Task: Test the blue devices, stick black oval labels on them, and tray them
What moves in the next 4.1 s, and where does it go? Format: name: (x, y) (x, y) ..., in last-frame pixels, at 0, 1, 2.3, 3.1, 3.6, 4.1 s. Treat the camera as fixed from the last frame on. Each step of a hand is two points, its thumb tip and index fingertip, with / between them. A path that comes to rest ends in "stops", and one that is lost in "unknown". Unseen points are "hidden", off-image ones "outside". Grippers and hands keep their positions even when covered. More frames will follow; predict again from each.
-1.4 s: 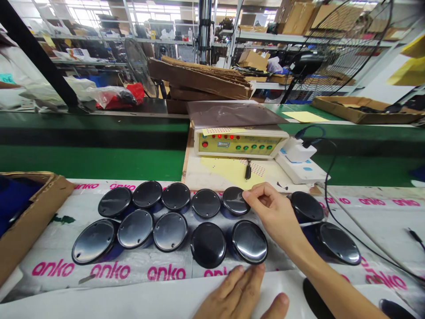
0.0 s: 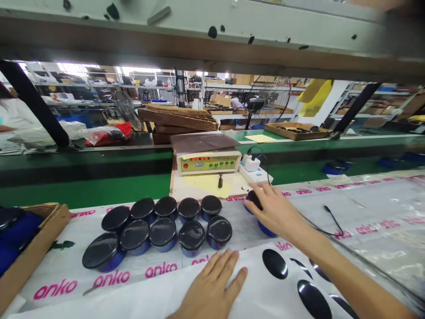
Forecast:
blue round device with black top: (268, 226) (240, 224) stops
black oval label: (275, 263) (275, 263) hidden (242, 211) (241, 218) (240, 219)
white label backing sheet: (199, 291) (200, 288) (196, 285) (200, 288) (215, 278) (216, 282)
left hand: (239, 299)/(246, 269) (237, 291)/(245, 269) (239, 288)/(246, 269) (237, 284)/(244, 268) (240, 288)/(246, 269) (243, 294)/(246, 272)
right hand: (243, 203)/(241, 190) (236, 223)/(230, 208) (284, 270)/(277, 281) (249, 203)/(250, 211) (249, 208)/(253, 220) (248, 210)/(253, 222)

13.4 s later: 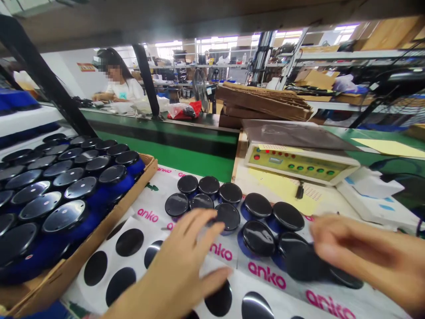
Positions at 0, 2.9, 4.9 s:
black oval label: (305, 262) (229, 217) (229, 217)
left hand: (224, 265)/(221, 228) (234, 235)/(237, 221) (229, 232)/(228, 204)

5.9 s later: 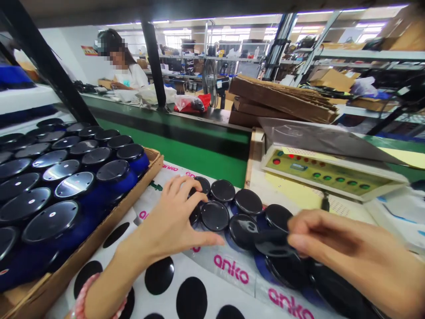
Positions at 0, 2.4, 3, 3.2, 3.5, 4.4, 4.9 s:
black oval label: (271, 241) (215, 217) stops
black oval label: hidden (317, 278) (224, 190) stops
left hand: (223, 240)/(210, 204) (212, 239)/(205, 206) (213, 237)/(205, 206) (213, 236)/(205, 207) (212, 236)/(206, 206) (215, 233)/(208, 203) (163, 163)/(182, 176)
right hand: (280, 224)/(289, 237) (259, 255)/(278, 262) (223, 179)/(232, 185) (223, 178)/(232, 185) (224, 178)/(233, 186) (225, 180)/(240, 181) unknown

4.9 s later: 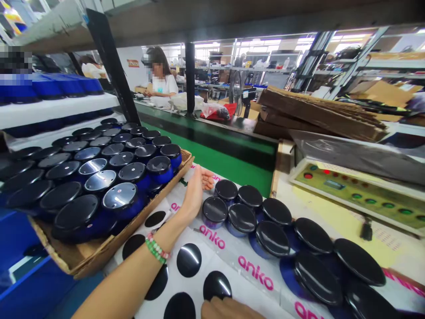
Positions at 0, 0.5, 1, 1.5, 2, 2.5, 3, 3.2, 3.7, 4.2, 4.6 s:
black oval label: (217, 287) (216, 237) (216, 204) (215, 210) stops
black oval label: hidden (219, 294) (219, 294) (219, 294) (219, 294) (219, 294) (219, 294) (219, 294) (225, 231) (229, 189) (228, 191)
left hand: (200, 163)/(213, 177) (199, 162)/(211, 177) (200, 166)/(212, 177) (201, 167)/(212, 178) (204, 169)/(215, 180) (205, 168)/(216, 180) (205, 167)/(215, 180) (205, 167)/(215, 180) (206, 167)/(214, 181) stops

